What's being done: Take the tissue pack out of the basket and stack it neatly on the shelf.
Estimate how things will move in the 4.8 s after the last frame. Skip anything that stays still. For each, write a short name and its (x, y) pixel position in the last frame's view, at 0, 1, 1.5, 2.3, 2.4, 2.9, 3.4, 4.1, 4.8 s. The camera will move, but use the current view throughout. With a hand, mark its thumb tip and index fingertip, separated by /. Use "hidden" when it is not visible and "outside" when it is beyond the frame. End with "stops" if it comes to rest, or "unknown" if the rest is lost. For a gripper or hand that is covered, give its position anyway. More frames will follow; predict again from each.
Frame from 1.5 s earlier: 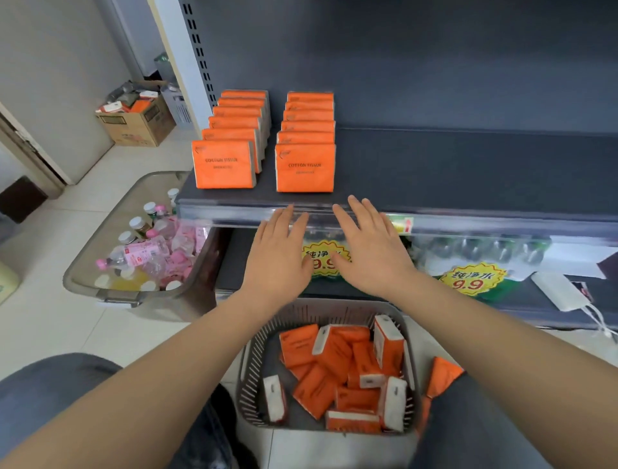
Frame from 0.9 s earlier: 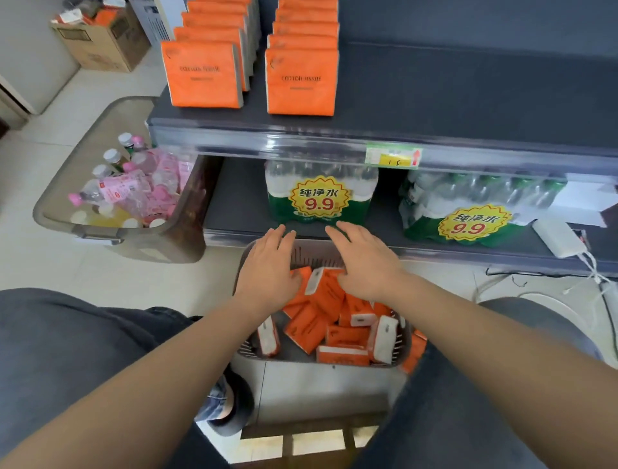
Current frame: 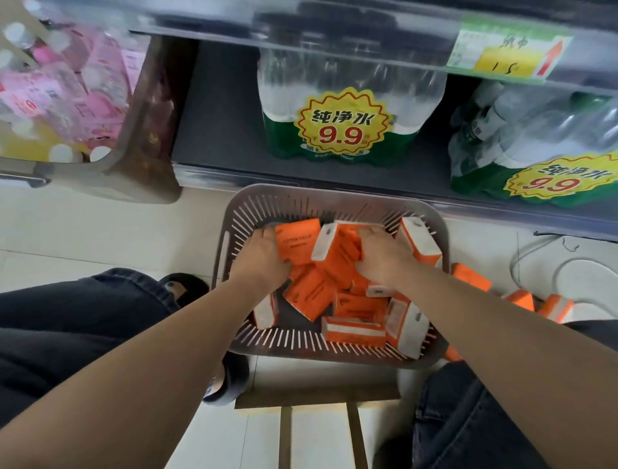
orange tissue pack: (297, 240) (294, 240) (291, 232) (293, 212) (300, 200) (402, 72) outside outside outside
orange tissue pack: (337, 253) (326, 257) (325, 247) (351, 220) (365, 214) (541, 97) outside outside outside
left hand: (287, 260)/(275, 232) (285, 233)/(279, 233) (288, 226)/(285, 229) (319, 169)/(326, 193) (348, 183)/(331, 187) (556, 41)/(430, 49) unknown
right hand: (355, 259)/(355, 227) (328, 263)/(335, 240) (329, 247)/(330, 236) (350, 213)/(352, 189) (360, 206)/(361, 176) (575, 73)/(599, 3) unknown

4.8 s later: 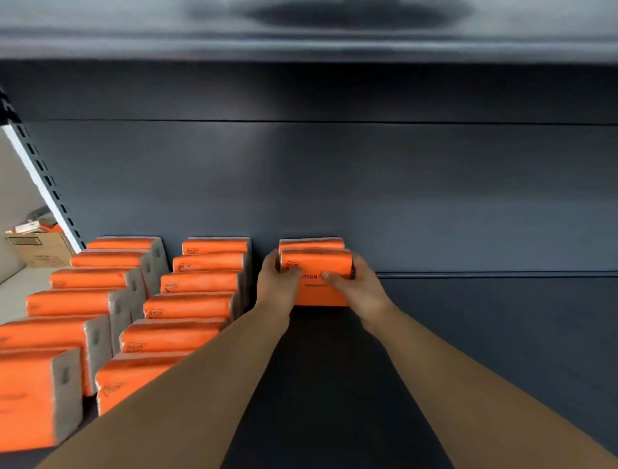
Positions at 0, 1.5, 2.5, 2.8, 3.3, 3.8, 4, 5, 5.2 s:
orange tissue pack: (317, 277) (315, 273) (315, 260) stops
left hand: (300, 265)/(292, 246) (295, 291)/(284, 269) outside outside outside outside outside outside outside
right hand: (322, 269)/(333, 247) (339, 302)/(349, 263) outside outside outside outside outside outside outside

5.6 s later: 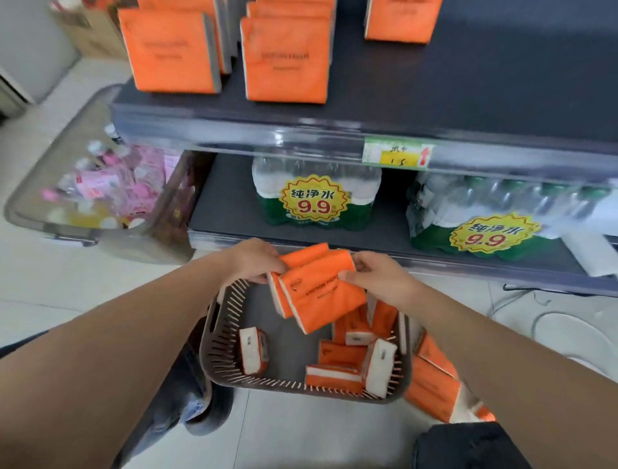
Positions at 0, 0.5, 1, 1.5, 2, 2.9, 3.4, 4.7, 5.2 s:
orange tissue pack: (295, 264) (309, 216) (356, 87) (385, 0) outside outside stops
orange tissue pack: (323, 290) (376, 213) (458, 68) outside (428, 6) (410, 30) stops
left hand: (288, 273)/(281, 276) (329, 162)/(332, 185) (424, 38)/(393, 55) outside outside (405, 8)/outside (403, 7)/outside (347, 62)/outside (283, 242)/(268, 177)
right hand: (335, 271)/(338, 267) (401, 189)/(396, 200) (501, 38)/(481, 62) outside (440, 1)/outside (418, 28)/(432, 5) (420, 28)/(434, 8) (386, 71)/outside (338, 254)/(351, 172)

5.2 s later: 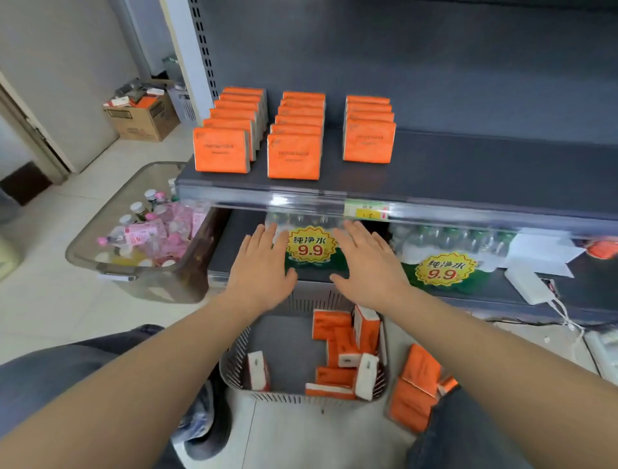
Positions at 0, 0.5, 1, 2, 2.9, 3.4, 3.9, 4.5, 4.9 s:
orange tissue pack: (258, 370) (258, 370) (258, 370) (264, 367) (276, 293) (299, 270) (334, 245) (367, 221) (380, 169)
orange tissue pack: (331, 323) (331, 323) (331, 323) (322, 327) (310, 304) (326, 287) (355, 248) (377, 193) (386, 141)
left hand: (294, 265)/(284, 225) (275, 339)/(261, 320) (264, 350)/(244, 351) (265, 364)/(254, 368) (278, 304)/(265, 304) (307, 301)/(299, 273) (348, 272)/(339, 260) (370, 218)/(352, 185) (379, 164)/(359, 156)
right hand: (328, 271)/(335, 222) (339, 338)/(337, 299) (335, 342)/(333, 318) (337, 324)/(330, 315) (318, 302)/(322, 299) (323, 282)/(327, 290) (350, 258)/(346, 260) (379, 212)/(368, 213) (403, 135)/(390, 139)

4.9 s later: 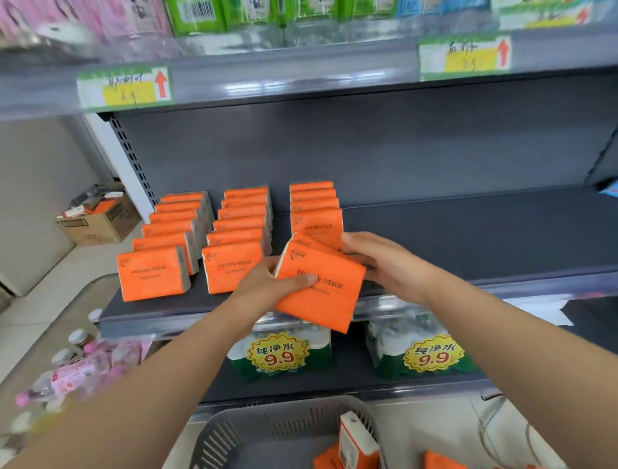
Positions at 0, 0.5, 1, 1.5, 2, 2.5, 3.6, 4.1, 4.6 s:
orange tissue pack: (319, 286) (326, 251) (324, 254) stops
orange tissue pack: (323, 246) (321, 220) (320, 225) stops
left hand: (319, 278)/(301, 260) (323, 245)/(302, 231) (328, 244)/(312, 231) (323, 248)/(309, 234) (323, 250)/(308, 233) (325, 251)/(306, 237) (318, 389)/(292, 346) outside/(293, 440) outside
right hand: (339, 238)/(329, 241) (334, 245)/(340, 230) (329, 251)/(339, 226) (327, 251)/(336, 227) (329, 257)/(339, 234) (335, 257)/(342, 234) (351, 391)/(343, 337) (358, 465)/(328, 419) outside/(336, 444)

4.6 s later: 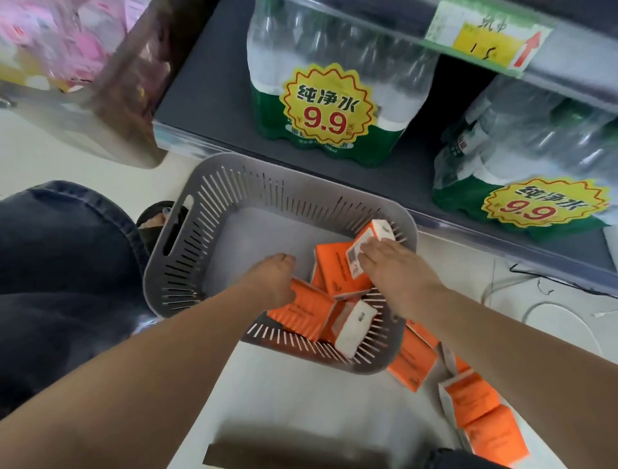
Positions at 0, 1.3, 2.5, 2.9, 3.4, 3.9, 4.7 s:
orange tissue pack: (303, 309) (300, 306) (402, 215) outside hidden hidden outside
orange tissue pack: (370, 247) (363, 240) (457, 150) (566, 83) outside outside outside
left hand: (288, 289)/(293, 254) (289, 300)/(289, 285) (378, 151)/(367, 163) outside/(593, 39) unknown
right hand: (394, 299)/(356, 243) (363, 254)/(346, 248) (552, 156)/(526, 153) outside unknown

